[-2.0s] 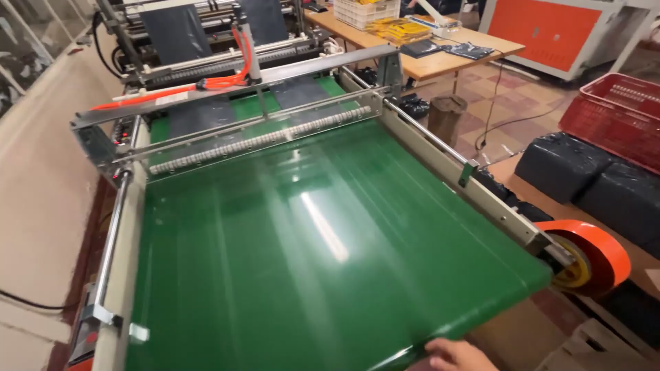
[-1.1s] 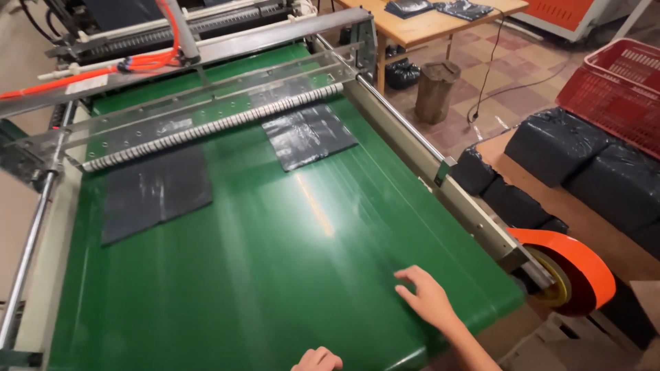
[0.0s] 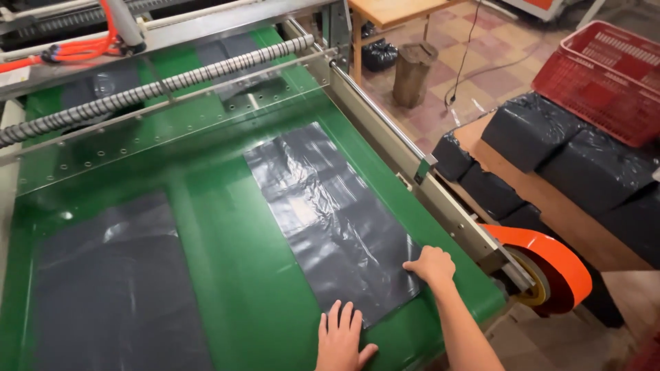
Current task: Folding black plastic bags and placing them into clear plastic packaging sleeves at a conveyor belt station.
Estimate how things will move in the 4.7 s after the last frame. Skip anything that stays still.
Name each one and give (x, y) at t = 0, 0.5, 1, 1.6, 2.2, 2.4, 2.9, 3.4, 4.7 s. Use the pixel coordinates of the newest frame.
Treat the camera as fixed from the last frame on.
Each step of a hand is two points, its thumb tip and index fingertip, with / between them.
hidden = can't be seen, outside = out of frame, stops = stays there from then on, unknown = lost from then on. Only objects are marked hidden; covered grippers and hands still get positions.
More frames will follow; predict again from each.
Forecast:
black plastic bag stack: (335, 222) (327, 232) (332, 288) (323, 251) (325, 248) (330, 253) (325, 280) (334, 281) (365, 308)
left hand: (374, 348)/(357, 312) (357, 332)/(346, 317) outside (284, 280)/(283, 286) (333, 277)/(326, 265) (327, 260)/(328, 255) (250, 268)/(291, 265) (326, 273)/(313, 252) (333, 308)/(317, 319)
right hand: (403, 264)/(424, 262) (397, 245)/(392, 230) (420, 330)/(422, 322) (348, 199)/(352, 205) (338, 212)/(338, 197) (339, 209)/(331, 195) (386, 280)/(377, 278) (352, 280)/(343, 268) (386, 315)/(376, 314)

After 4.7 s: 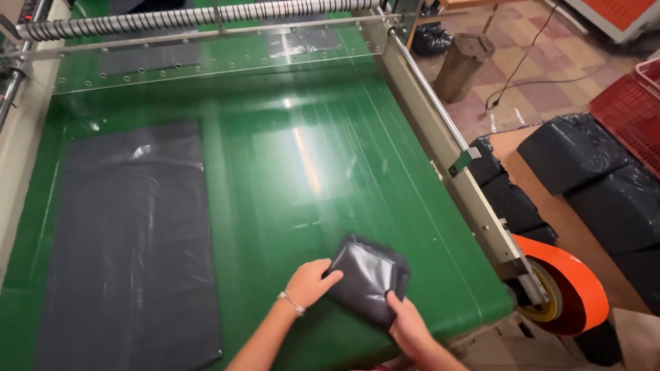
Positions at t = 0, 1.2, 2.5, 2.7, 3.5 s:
black plastic bag stack: (368, 280) (382, 266) stops
black plastic bag stack: (132, 247) (139, 253) (204, 282) (169, 302) (208, 262)
left hand: (340, 272)/(322, 279) (206, 360)/(171, 338) outside outside (123, 320)/(131, 320)
right hand: (389, 292)/(378, 289) (207, 311)/(202, 296) unknown

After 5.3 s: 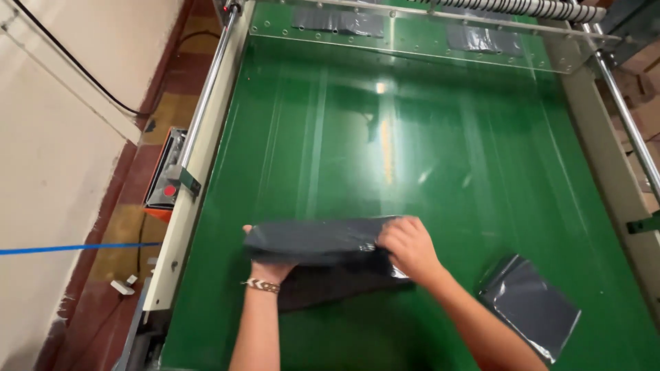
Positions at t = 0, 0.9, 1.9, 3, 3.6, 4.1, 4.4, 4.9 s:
black plastic bag stack: (529, 307) (529, 307) (529, 307) (529, 307) (516, 300) (415, 304) (355, 300) (367, 315)
black plastic bag stack: (328, 258) (337, 259) (351, 274) (379, 282) (355, 296) (340, 289) hidden hidden
left hand: (303, 241)/(300, 232) (285, 254)/(273, 234) (325, 333)/(319, 332) (362, 262)/(354, 251) (334, 272)/(325, 263) (328, 269)/(325, 264) (331, 261)/(326, 269) (350, 324)/(336, 302)
right hand: (384, 248)/(378, 241) (382, 287)/(383, 252) (331, 330)/(324, 302) (418, 268)/(430, 236) (522, 311)/(552, 299) (437, 312)/(425, 281) (375, 302)/(363, 275) (375, 313)/(357, 278)

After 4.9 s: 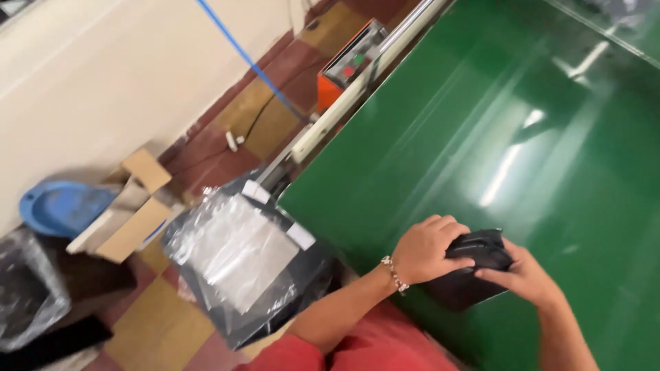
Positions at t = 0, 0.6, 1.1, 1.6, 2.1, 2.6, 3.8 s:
black plastic bag stack: (472, 270) (446, 268) (450, 268) (447, 267) (492, 342) outside (517, 331)
clear plastic sleeve: hidden (229, 243) (226, 247) (178, 235) (434, 193) (503, 214) (510, 230)
left hand: (471, 262)/(464, 238) (264, 293)/(256, 275) (251, 264)/(251, 267) (159, 253)/(158, 257) (458, 235)/(459, 239) (512, 273)/(507, 270) (544, 296)/(539, 267)
right hand: (476, 275)/(475, 238) (469, 262)/(469, 248) (473, 261)/(474, 248) (469, 258)/(469, 249) (512, 345)/(509, 320) outside/(562, 370) (533, 340)/(537, 324)

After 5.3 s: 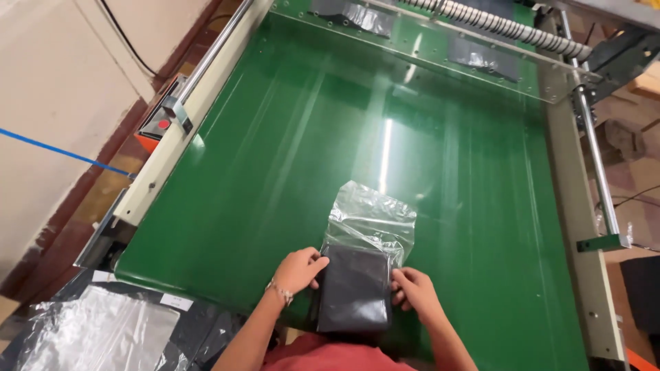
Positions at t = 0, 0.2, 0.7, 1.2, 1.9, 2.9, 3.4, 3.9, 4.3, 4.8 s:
black plastic bag stack: (355, 290) (356, 288) (360, 288) (317, 252) stops
clear plastic sleeve: (369, 232) (367, 234) (352, 275) (330, 259) (356, 258) (315, 263) (320, 266) (325, 263) stops
small white paper label: hidden hidden hidden hidden hidden (145, 300) (156, 300) (150, 297) (130, 329) (150, 319)
left hand: (324, 259)/(320, 266) (318, 261)/(312, 272) (299, 299)/(291, 317) (198, 332)/(202, 330) (161, 290)/(160, 290) (129, 313)/(137, 292) (143, 312)/(140, 301) (140, 308)/(144, 308) (135, 343)/(137, 348) (138, 330)/(140, 335)
right hand: (396, 274)/(392, 282) (393, 276)/(393, 282) (402, 280)/(403, 284) (377, 255)/(375, 258) (410, 270)/(412, 267) (338, 245)/(340, 240) (342, 254)/(343, 249) (301, 273)/(298, 269) (131, 330)/(134, 330) (154, 316)/(157, 325)

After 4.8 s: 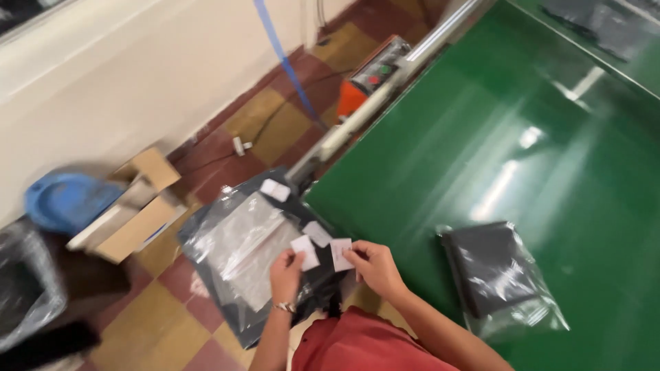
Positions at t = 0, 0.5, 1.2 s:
small white paper label: (341, 255) (526, 358) (533, 366)
small white paper label: (304, 253) (448, 301) hidden
left hand: (303, 253)/(301, 258) (450, 295)/(436, 289) (522, 310)/(512, 311)
right hand: (345, 254)/(345, 263) (530, 364)/(535, 366) outside/(541, 366)

